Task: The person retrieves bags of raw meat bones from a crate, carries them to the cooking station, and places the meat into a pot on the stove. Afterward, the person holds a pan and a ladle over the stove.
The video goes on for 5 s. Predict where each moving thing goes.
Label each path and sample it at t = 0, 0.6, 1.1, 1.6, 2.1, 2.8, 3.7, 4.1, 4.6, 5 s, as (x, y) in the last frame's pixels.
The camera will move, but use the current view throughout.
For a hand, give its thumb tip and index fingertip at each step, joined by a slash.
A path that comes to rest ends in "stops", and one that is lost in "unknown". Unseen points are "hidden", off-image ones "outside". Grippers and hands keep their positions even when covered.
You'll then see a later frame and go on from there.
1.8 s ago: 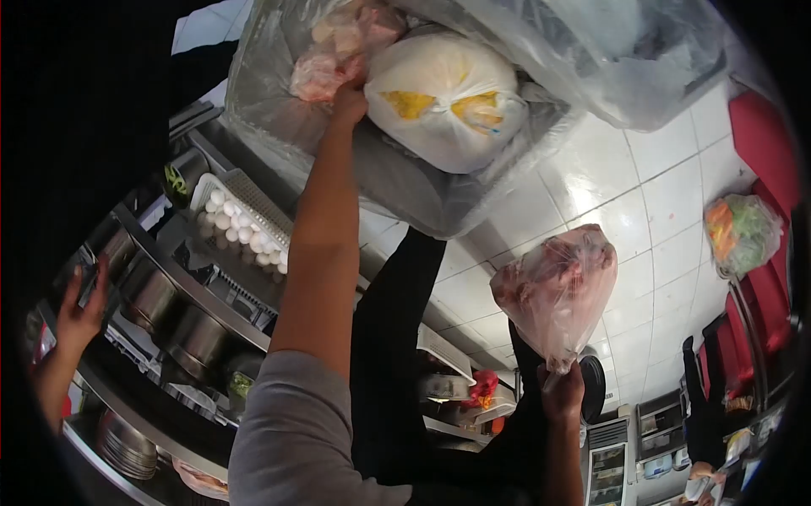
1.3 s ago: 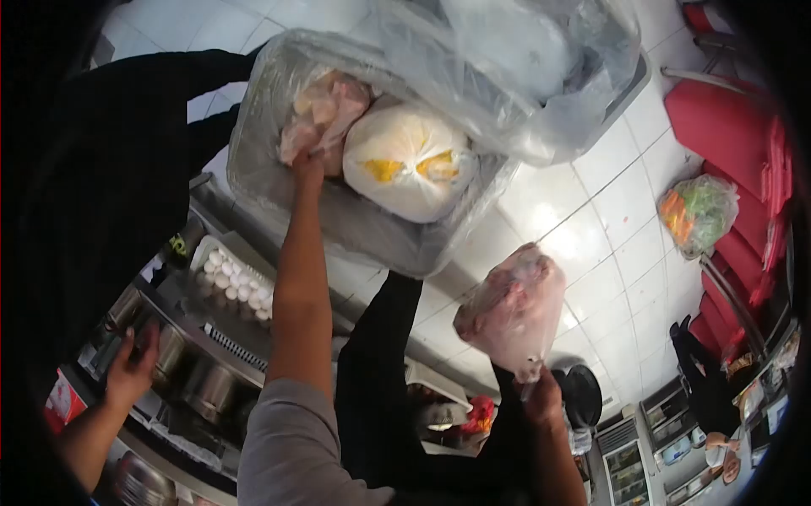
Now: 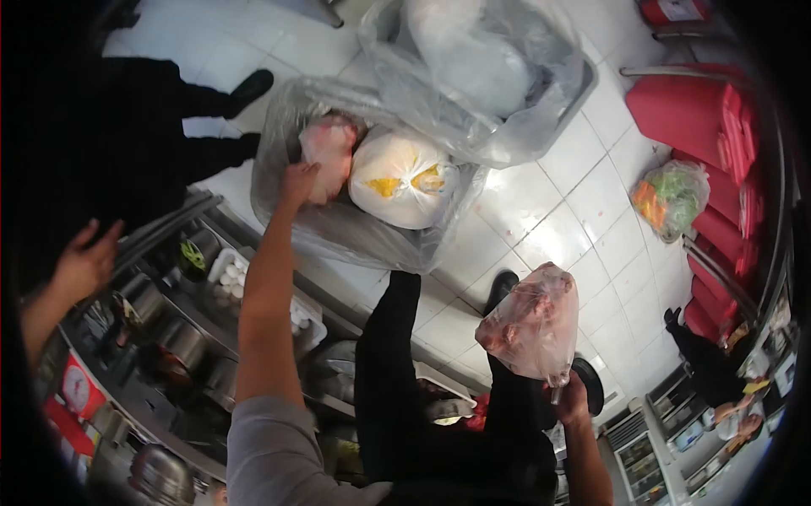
large clear plastic bag of bones: (532, 325) (614, 383) (605, 425) (592, 440) (617, 449) hidden (610, 443) (602, 471) (598, 492) (584, 505)
small clear plastic bag of meat: (327, 157) (404, 303) (627, 331) (697, 354) (693, 410) (660, 448) (629, 481) (618, 491) (607, 503) (599, 505)
left hand: (322, 166)/(315, 175) (393, 355)/(373, 334) (632, 360)/(628, 350) (698, 367)/(700, 357) (695, 414)/(699, 409) (662, 450)/(664, 449) (629, 483)/(632, 483) (617, 494)/(619, 494) outside outside
right hand: (569, 368)/(559, 367) (605, 411)/(596, 404) (596, 437)/(591, 434) (587, 449)/(583, 443) (625, 450)/(622, 444) (636, 429)/(634, 425) (618, 443)/(618, 440) (606, 472)/(605, 471) (595, 496)/(594, 493) outside

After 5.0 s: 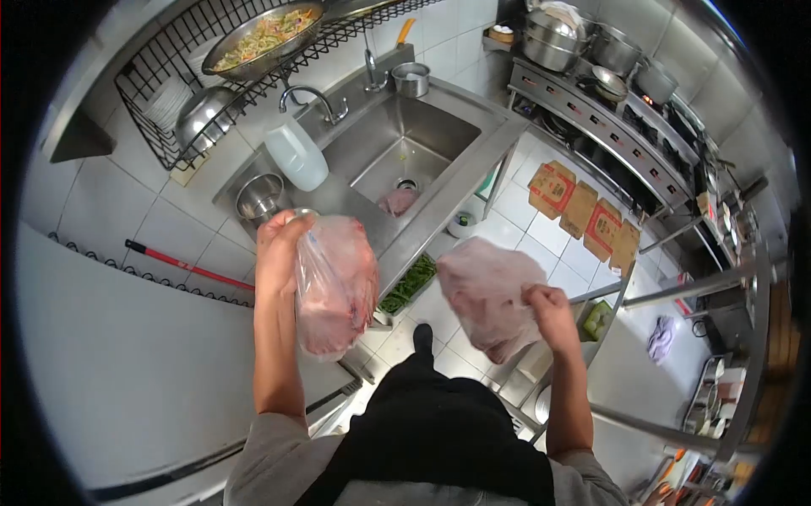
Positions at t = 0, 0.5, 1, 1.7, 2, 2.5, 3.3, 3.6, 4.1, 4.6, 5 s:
large clear plastic bag of bones: (489, 296) (534, 156) (472, 93) (478, 93) (473, 105) (470, 108) (475, 102) (473, 115) (471, 95) (477, 101) (473, 107)
small clear plastic bag of meat: (335, 286) (381, 153) (398, 188) (397, 168) stops
left hand: (309, 212)/(297, 230) (372, 111)/(369, 117) (392, 160)/(383, 166) (467, 88)/(464, 94) (461, 87)/(458, 97) (450, 86)/(449, 89) (465, 96)/(456, 99) (467, 118)/(452, 116) (457, 91)/(448, 93) (468, 87)/(470, 92) (449, 90)/(453, 97)
right hand: (529, 291)/(524, 306) (553, 136)/(549, 151) (490, 78)/(483, 84) (494, 75)/(484, 73) (478, 93)/(471, 90) (460, 86)/(456, 84) (483, 80)/(484, 77) (483, 85)/(484, 82) (482, 93)/(474, 87) (456, 89)/(452, 85) (461, 89)/(461, 90)

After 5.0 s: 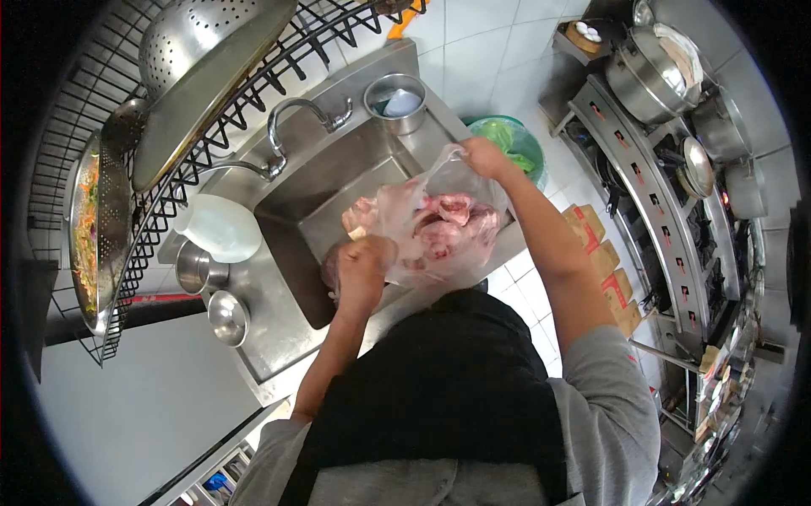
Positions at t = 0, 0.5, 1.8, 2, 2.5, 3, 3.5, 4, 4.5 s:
large clear plastic bag of bones: (441, 231) (429, 229) (425, 232) (422, 227) (427, 235) (522, 230) (687, 217) (728, 164) (710, 165)
left hand: (380, 240)/(380, 260) (355, 212)/(359, 221) (350, 197)/(345, 222) (347, 205)/(343, 229) (358, 204)/(355, 228) (517, 146)/(509, 191) (720, 138)/(718, 154) (738, 126)/(734, 132) (708, 135)/(705, 133)
right hand: (459, 155)/(461, 153) (467, 202)/(461, 170) (446, 216)/(450, 197) (441, 208)/(445, 184) (444, 190)/(443, 196) (561, 187)/(545, 189) (706, 211)/(699, 209) (742, 178)/(737, 177) (729, 177)/(730, 174)

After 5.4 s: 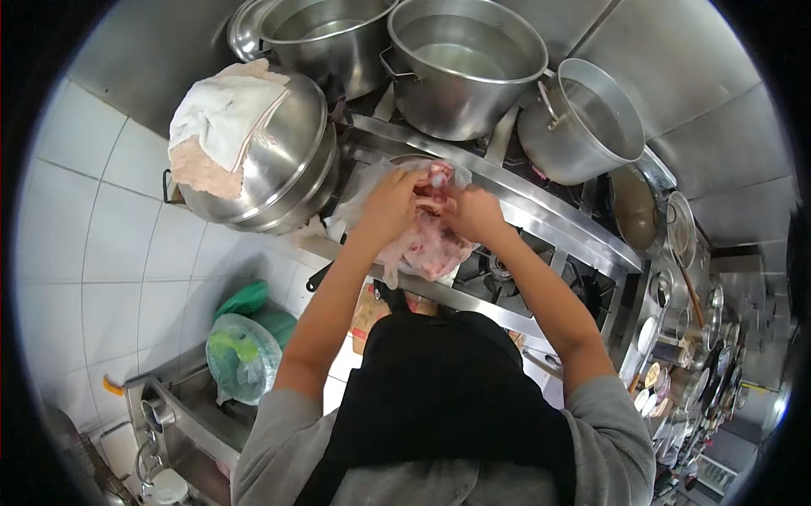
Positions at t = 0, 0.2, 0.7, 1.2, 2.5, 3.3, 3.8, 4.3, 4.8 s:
large clear plastic bag of bones: (412, 228) (419, 225) (438, 213) (438, 213) (432, 214) (419, 223) (441, 213) (440, 216) (425, 219)
raw meat bone: hidden (458, 204) (655, 136) (610, 143) hidden hidden hidden hidden hidden
raw meat bone: (433, 180) (431, 188) (405, 142) (528, 110) (607, 129) hidden hidden hidden hidden
raw meat bone: hidden hidden (424, 203) (424, 203) (424, 203) (430, 181) (638, 120) (607, 129) hidden
left hand: (416, 203)/(419, 178) (440, 208)/(444, 188) (421, 130)/(413, 126) (534, 86)/(530, 96) (431, 248)/(427, 213) (387, 220)/(378, 207) (440, 234)/(434, 201) (425, 238)/(429, 204) (431, 249)/(445, 223)
right hand: (448, 212)/(451, 195) (472, 218)/(472, 196) (680, 159)/(670, 148) (615, 142)/(612, 136) (603, 108)/(604, 101) (459, 194)/(462, 184) (650, 137)/(652, 137) (610, 118)/(611, 116) (412, 195)/(410, 205)

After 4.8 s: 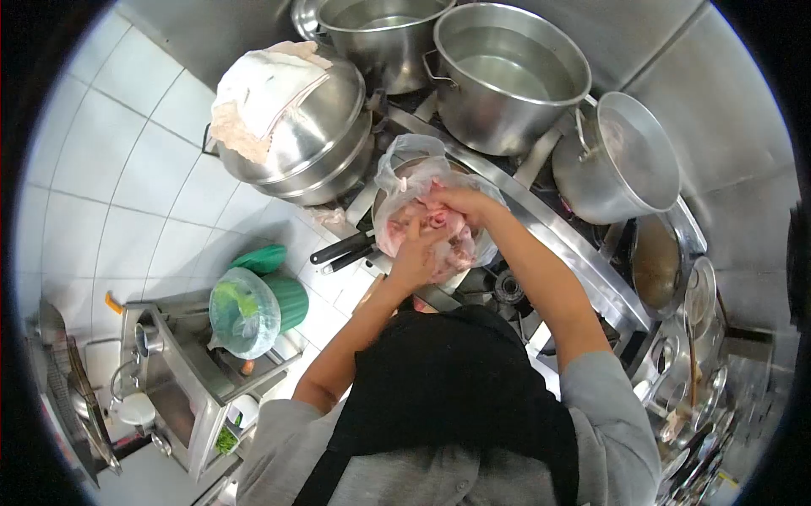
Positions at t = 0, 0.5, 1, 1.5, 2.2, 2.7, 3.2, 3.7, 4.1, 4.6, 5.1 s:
large clear plastic bag of bones: (431, 221) (448, 225) (455, 219) (446, 218) (442, 217) (417, 216) (419, 212) (425, 201) (417, 208) (420, 210) (413, 206)
raw meat bone: (437, 209) (493, 217) (678, 196) (648, 168) hidden hidden hidden hidden hidden hidden hidden
left hand: (429, 251)/(447, 229) (395, 255)/(396, 250) (434, 216)/(414, 181) (412, 209)/(398, 183) (414, 229)/(416, 204) (413, 267)/(417, 238) (411, 242)/(423, 225) (420, 190)/(423, 183) (430, 195)/(431, 192) (372, 215)/(373, 209) (418, 237)/(428, 216)
right hand: (426, 196)/(422, 205) (514, 225)/(504, 233) (687, 214)/(684, 226) (643, 164)/(645, 174) (600, 187)/(598, 173) (429, 211)/(428, 202) (451, 249)/(460, 219) (440, 209)/(451, 189) (439, 201)/(447, 192) (512, 201)/(516, 203) (466, 207)/(458, 184)

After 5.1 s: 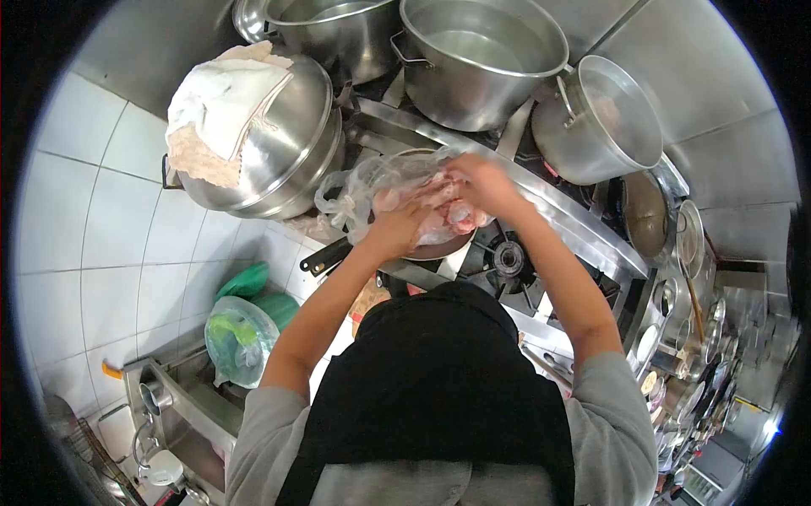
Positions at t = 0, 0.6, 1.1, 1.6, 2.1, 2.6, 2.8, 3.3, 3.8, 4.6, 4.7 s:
large clear plastic bag of bones: (412, 202) (420, 200) (428, 199) (425, 199) (418, 203) (420, 199) (416, 198) (424, 201) (420, 204) (429, 221) (439, 216)
raw meat bone: (428, 190) (477, 174) (635, 121) (609, 121) hidden hidden hidden hidden hidden hidden hidden
raw meat bone: (454, 215) (454, 215) (454, 215) (454, 215) (454, 215) (441, 211) (459, 209) (658, 156) (625, 130) hidden hidden
raw meat bone: hidden hidden (436, 190) (436, 190) (436, 190) (436, 190) (436, 190) (436, 190) (436, 190) (433, 203) (453, 211)
left hand: (418, 232)/(424, 208) (379, 233)/(373, 223) (400, 231)/(408, 214) (400, 235)/(405, 215) (401, 233)/(405, 205) (401, 218)/(406, 190) (399, 215)/(403, 190) (403, 217)/(399, 193) (387, 203)/(378, 185) (387, 200)/(404, 185) (415, 193)/(433, 185)
right hand: (464, 193)/(452, 170) (525, 193)/(526, 186) (654, 139)/(658, 142) (622, 133)/(624, 127) (590, 185)/(585, 165) (453, 225)/(445, 200) (467, 229)/(462, 205) (682, 191)/(676, 166) (622, 131)/(624, 117) (524, 233)/(526, 193) (540, 239)/(537, 207)

